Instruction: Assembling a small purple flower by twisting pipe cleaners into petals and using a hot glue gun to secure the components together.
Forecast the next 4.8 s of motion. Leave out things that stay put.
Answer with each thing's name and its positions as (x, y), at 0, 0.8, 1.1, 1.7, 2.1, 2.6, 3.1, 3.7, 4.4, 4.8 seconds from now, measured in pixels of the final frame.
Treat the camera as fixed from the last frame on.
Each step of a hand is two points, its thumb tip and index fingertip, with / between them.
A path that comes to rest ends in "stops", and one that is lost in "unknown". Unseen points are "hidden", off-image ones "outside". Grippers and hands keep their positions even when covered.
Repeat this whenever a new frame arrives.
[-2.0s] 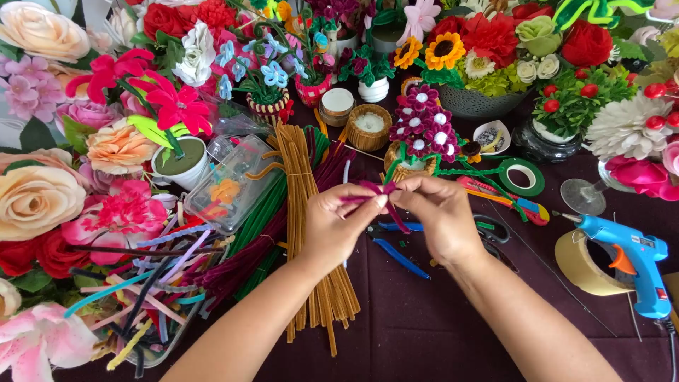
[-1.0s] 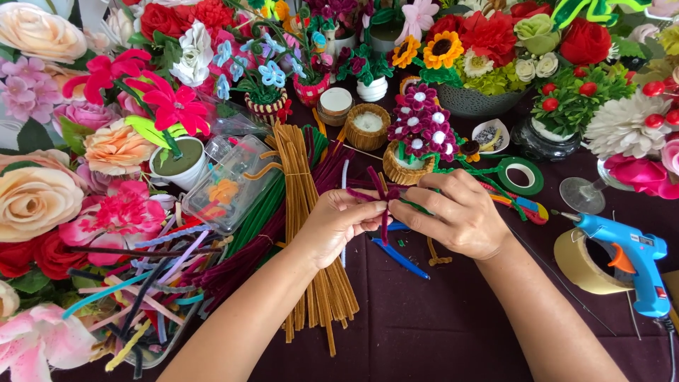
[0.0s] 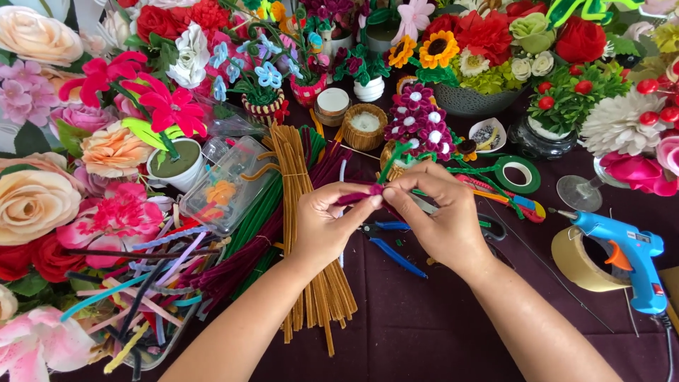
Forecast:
left hand: (381, 203)/(381, 190) (371, 186)/(370, 180) (376, 188)/(376, 181) (375, 190)/(376, 183) (378, 190)/(377, 184) (371, 189)/(376, 182) (372, 193)/(376, 183) (388, 206)/(389, 192) (376, 191)/(379, 182) (377, 192)/(380, 187)
right hand: (388, 191)/(387, 195) (391, 192)/(385, 178) (407, 181)/(394, 182) (399, 193)/(380, 193) (393, 202)/(376, 205) (390, 202)/(384, 206) (380, 201)/(384, 201) (391, 187)/(386, 190) (384, 192)/(383, 190) (386, 192)/(386, 191)

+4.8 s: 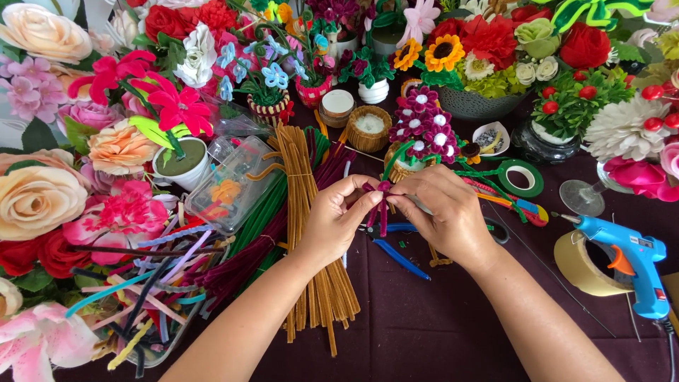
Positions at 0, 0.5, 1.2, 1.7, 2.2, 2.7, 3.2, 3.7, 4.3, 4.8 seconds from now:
left hand: (381, 192)/(385, 187) (379, 188)/(381, 185) (386, 199)/(387, 194) (380, 191)/(380, 186) (379, 200)/(383, 194) (386, 206)/(389, 202) (384, 194)/(386, 187) (383, 195)/(384, 185) (382, 204)/(381, 196) (381, 205)/(381, 195)
right hand: (390, 192)/(391, 191) (399, 192)/(394, 178) (397, 198)/(395, 200) (392, 190)/(386, 199) (400, 201)/(393, 201) (398, 208)/(400, 213) (395, 191)/(396, 200) (388, 191)/(389, 193) (391, 196)/(390, 200) (391, 197)/(389, 200)

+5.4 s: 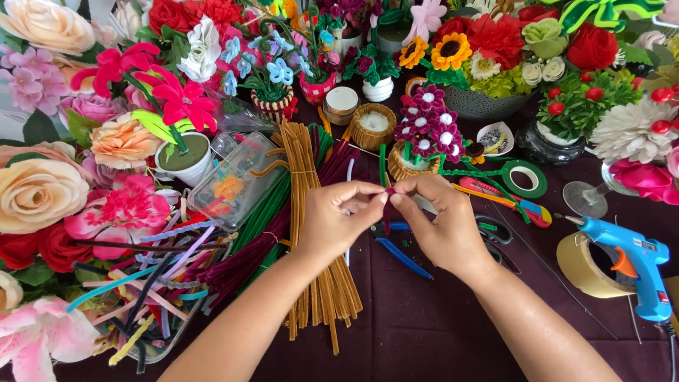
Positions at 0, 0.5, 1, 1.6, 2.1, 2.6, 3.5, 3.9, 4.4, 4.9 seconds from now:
purple pipe cleaner flower with green stem: (388, 193) (378, 181) (381, 186) (375, 179) (382, 183) (390, 196) stops
left hand: (385, 199)/(388, 193) (378, 183)/(376, 178) (379, 184)/(374, 186) (374, 181)/(374, 177) (386, 187)/(384, 184) (396, 203)/(396, 201) (395, 207)/(401, 207) (395, 206)/(400, 204) (384, 194)/(395, 200) (400, 206)/(405, 207)
right hand: (394, 195)/(392, 199) (398, 194)/(393, 186) (403, 186)/(398, 185) (390, 197)/(388, 201) (401, 181)/(398, 177) (404, 193)/(392, 179) (415, 195)/(400, 203) (412, 208)/(404, 214) (399, 212)/(403, 213) (404, 214)/(404, 213)

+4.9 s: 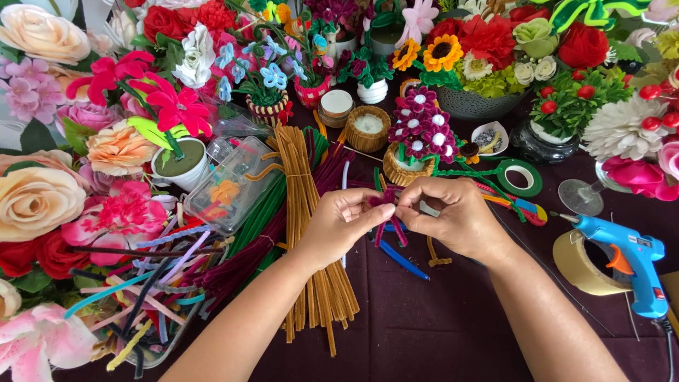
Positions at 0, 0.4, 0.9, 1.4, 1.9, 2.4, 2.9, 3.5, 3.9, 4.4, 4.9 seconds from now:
purple pipe cleaner flower with green stem: (387, 201) (388, 199) (387, 199) (381, 191) (381, 190) (381, 193) (379, 191) (386, 201) (386, 201) (379, 190) (381, 190)
left hand: (393, 207)/(398, 208) (391, 209)/(394, 200) (387, 210)/(390, 201) (381, 199)/(382, 193) (383, 198)/(382, 192) (384, 203)/(383, 199) (376, 198)/(375, 196) (386, 211)/(385, 211) (386, 209)/(388, 203) (376, 196)/(375, 193) (380, 199)/(380, 193)
right hand: (397, 214)/(397, 214) (400, 213)/(400, 211) (399, 200)/(397, 195) (393, 199)/(393, 189) (393, 198)/(391, 194) (390, 197)/(391, 198) (409, 182)/(392, 181) (396, 206)/(394, 213) (391, 204)/(388, 208) (403, 186)/(397, 176) (390, 194)/(390, 183)

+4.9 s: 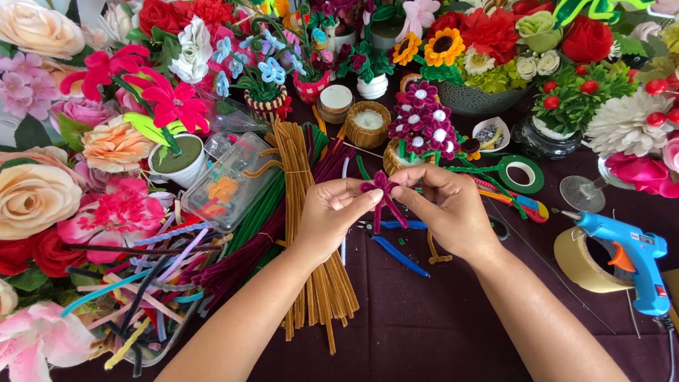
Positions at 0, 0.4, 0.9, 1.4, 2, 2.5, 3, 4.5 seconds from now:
purple pipe cleaner flower with green stem: (381, 187) (384, 195) (388, 203) (387, 189) (385, 193) (370, 179) stops
left hand: (380, 197)/(381, 190) (380, 202)/(381, 198) (383, 212)/(387, 210) (389, 198)/(390, 188) (388, 204)/(388, 192) (376, 186)/(377, 174) (368, 184)/(370, 180) (370, 184)/(371, 181)
right hand: (391, 190)/(390, 180) (399, 190)/(387, 182) (399, 210)/(394, 217) (394, 191)/(392, 192) (391, 192)/(393, 199) (394, 186)/(392, 182) (391, 183)/(393, 180) (409, 176)/(396, 161)

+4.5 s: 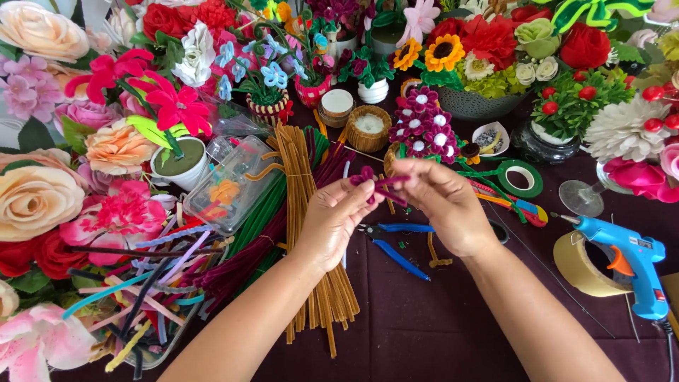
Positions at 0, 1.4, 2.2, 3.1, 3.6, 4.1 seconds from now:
purple pipe cleaner flower with green stem: (372, 184) (384, 200) (386, 192) (386, 193) (389, 195) (383, 192)
left hand: (371, 188)/(371, 185) (377, 191)/(383, 201) (388, 201)/(391, 191) (387, 199)/(388, 192) (391, 201)/(394, 194) (384, 199)/(388, 195)
right hand: (409, 180)/(397, 165) (391, 209)/(396, 210) (396, 188)/(395, 184) (391, 201)/(394, 197) (392, 202)/(395, 196) (391, 195)/(392, 193)

